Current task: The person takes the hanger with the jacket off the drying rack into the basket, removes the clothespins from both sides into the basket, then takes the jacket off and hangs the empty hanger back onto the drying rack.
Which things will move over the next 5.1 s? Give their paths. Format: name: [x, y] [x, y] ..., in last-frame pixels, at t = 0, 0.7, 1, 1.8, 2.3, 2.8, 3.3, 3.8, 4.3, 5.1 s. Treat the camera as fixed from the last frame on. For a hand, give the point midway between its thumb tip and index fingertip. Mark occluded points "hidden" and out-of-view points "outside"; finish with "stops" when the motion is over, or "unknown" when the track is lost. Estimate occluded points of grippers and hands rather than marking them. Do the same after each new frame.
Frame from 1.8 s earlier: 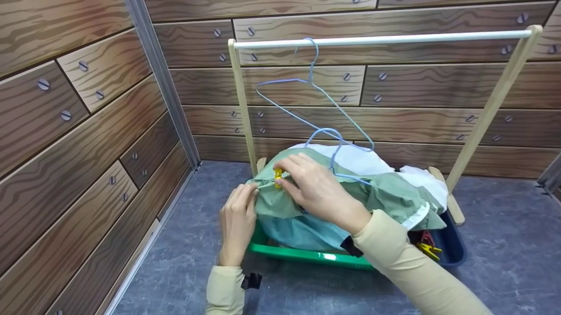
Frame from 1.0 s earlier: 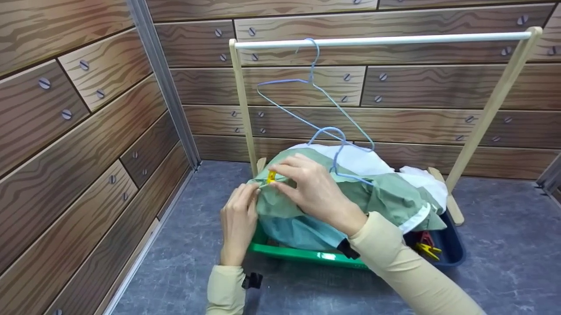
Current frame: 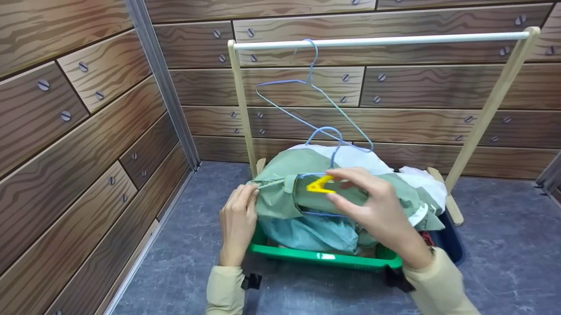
yellow clothespin: [320, 185] [431, 210] [476, 214] [442, 252] stops
right hand: [335, 189] [448, 216] [484, 215] [456, 219] [392, 202] [376, 188] [407, 191] [419, 195] [429, 196] [432, 200]

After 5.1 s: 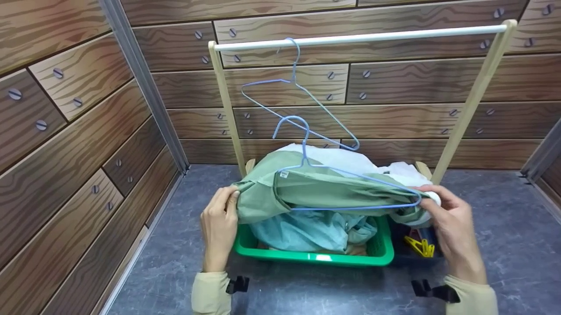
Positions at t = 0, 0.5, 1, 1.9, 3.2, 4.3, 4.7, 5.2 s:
blue wire hanger: [309, 178] [309, 177] [302, 169] [303, 167] [318, 191] [314, 199] [333, 201] [339, 202]
left hand: [249, 195] [249, 194] [245, 192] [250, 194] [270, 189] [260, 202] [263, 208] [252, 203]
right hand: [419, 195] [418, 197] [389, 204] [350, 238] [390, 218] [390, 224] [407, 220] [418, 219]

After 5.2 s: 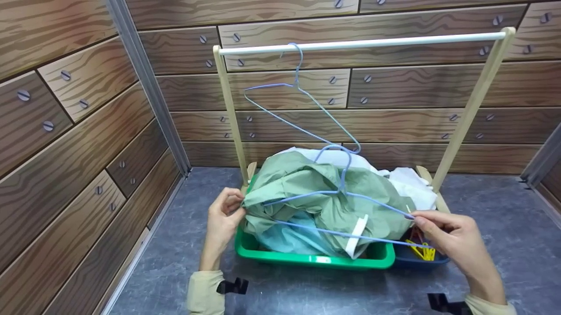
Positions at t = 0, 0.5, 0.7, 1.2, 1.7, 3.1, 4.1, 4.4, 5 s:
blue wire hanger: [341, 205] [346, 196] [348, 194] [362, 187] [369, 182] [355, 189] [370, 190] [367, 201] [366, 197]
left hand: [255, 205] [245, 199] [239, 198] [242, 195] [278, 212] [277, 221] [270, 212] [268, 209] [237, 170]
right hand: [419, 222] [421, 217] [420, 216] [433, 214] [437, 211] [430, 211] [451, 222] [450, 227] [449, 223]

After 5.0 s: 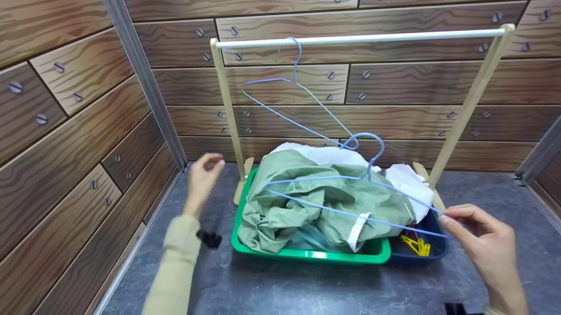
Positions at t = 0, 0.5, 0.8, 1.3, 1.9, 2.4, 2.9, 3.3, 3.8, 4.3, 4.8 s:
blue wire hanger: [363, 192] [362, 191] [362, 192] [367, 189] [431, 152] [445, 111] [421, 84] [409, 95] [400, 98] stops
left hand: [234, 165] [235, 142] [239, 131] [241, 133] [240, 133] [240, 133] [240, 133] [241, 134] [242, 138] [259, 158] [285, 167]
right hand: [445, 219] [449, 220] [447, 218] [455, 219] [512, 201] [524, 151] [496, 110] [479, 116] [460, 128] [453, 191] [406, 200]

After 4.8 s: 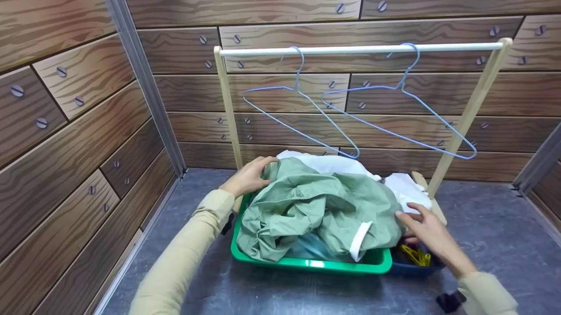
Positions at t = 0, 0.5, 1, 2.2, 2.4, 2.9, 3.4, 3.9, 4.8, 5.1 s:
green and white jacket: [327, 202] [321, 201] [310, 206] [312, 207] [312, 206] [312, 206] [312, 205] [311, 205] [312, 211] [312, 211]
left hand: [286, 175] [294, 179] [292, 181] [284, 173] [286, 174] [277, 180] [276, 177] [279, 180] [268, 216] [261, 225]
right hand: [406, 209] [385, 181] [343, 203] [359, 182] [357, 181] [364, 184] [362, 176] [362, 202] [371, 206] [374, 207]

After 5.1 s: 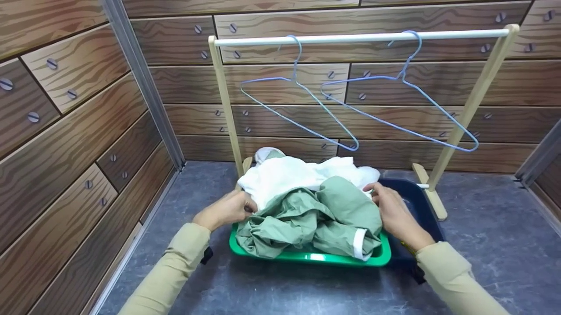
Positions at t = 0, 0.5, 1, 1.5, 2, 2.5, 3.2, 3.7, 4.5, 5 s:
green and white jacket: [311, 204] [311, 201] [311, 200] [310, 203] [311, 203] [309, 199] [309, 204] [309, 215] stops
left hand: [259, 219] [267, 189] [279, 171] [274, 172] [268, 169] [267, 165] [274, 189] [272, 232] [260, 178] [273, 172]
right hand: [374, 200] [382, 179] [359, 168] [354, 174] [360, 176] [362, 165] [365, 188] [359, 212] [377, 187] [366, 178]

